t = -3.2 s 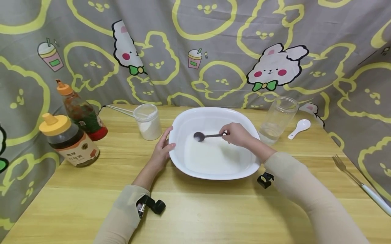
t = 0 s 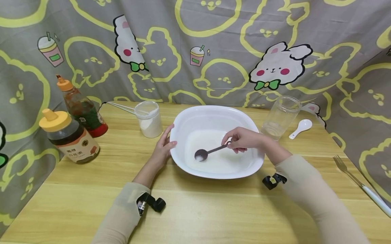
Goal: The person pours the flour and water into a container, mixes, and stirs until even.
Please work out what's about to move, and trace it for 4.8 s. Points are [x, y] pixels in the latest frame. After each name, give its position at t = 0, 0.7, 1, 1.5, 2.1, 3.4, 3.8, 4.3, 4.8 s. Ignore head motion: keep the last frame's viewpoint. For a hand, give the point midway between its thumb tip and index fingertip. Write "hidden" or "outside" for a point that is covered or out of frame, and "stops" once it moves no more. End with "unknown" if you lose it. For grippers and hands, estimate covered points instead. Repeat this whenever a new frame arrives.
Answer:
dark brown long-handled spoon: [215, 150] [227, 135] [215, 140] [234, 152] [221, 130] [242, 136] [223, 130] [212, 158] [248, 150]
right hand: [227, 147] [238, 134] [227, 141] [248, 147] [231, 133] [255, 135] [235, 132] [226, 153] [260, 146]

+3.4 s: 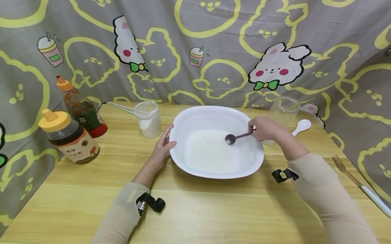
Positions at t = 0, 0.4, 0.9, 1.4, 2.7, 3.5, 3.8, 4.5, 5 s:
dark brown long-handled spoon: [241, 136] [223, 130] [212, 158] [247, 149] [219, 160] [240, 134] [221, 131] [228, 161] [244, 137]
right hand: [254, 135] [234, 132] [225, 153] [260, 146] [231, 156] [250, 134] [231, 134] [240, 156] [256, 137]

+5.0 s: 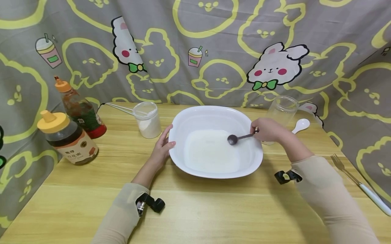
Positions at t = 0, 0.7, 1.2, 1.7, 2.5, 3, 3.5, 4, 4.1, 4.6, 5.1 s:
dark brown long-handled spoon: [243, 137] [221, 155] [243, 145] [222, 133] [238, 157] [236, 134] [211, 142] [233, 160] [240, 158] [236, 136] [210, 140]
right hand: [255, 137] [236, 152] [256, 143] [233, 135] [250, 151] [246, 135] [222, 144] [245, 155] [252, 152] [246, 138] [221, 143]

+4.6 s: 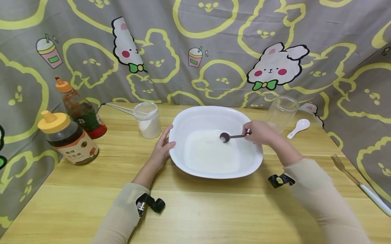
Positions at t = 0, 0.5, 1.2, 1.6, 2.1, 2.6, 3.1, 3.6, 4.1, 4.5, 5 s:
dark brown long-handled spoon: [236, 136] [210, 141] [245, 153] [234, 134] [209, 144] [229, 161] [243, 137] [215, 145] [236, 160] [246, 142] [221, 145]
right hand: [247, 138] [221, 143] [258, 148] [243, 136] [219, 146] [242, 156] [253, 138] [227, 146] [248, 155] [257, 141] [233, 147]

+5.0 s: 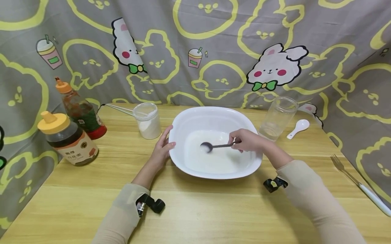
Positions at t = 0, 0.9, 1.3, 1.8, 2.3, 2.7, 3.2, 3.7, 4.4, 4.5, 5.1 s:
dark brown long-handled spoon: [221, 146] [238, 137] [218, 142] [237, 158] [237, 136] [217, 133] [211, 159] [244, 155] [216, 134] [214, 136] [226, 162]
right hand: [233, 147] [248, 138] [230, 143] [249, 152] [249, 136] [227, 135] [224, 157] [257, 149] [225, 137] [222, 140] [238, 157]

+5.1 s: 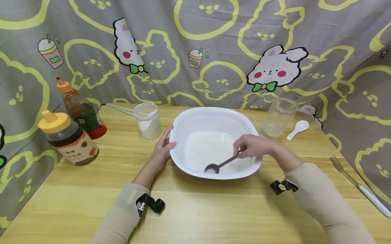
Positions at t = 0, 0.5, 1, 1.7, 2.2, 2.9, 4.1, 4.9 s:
dark brown long-handled spoon: [227, 162] [241, 141] [216, 139] [226, 156] [239, 140] [259, 126] [288, 154] [283, 158]
right hand: [238, 158] [252, 142] [225, 141] [238, 154] [251, 142] [280, 136] [305, 164] [297, 167]

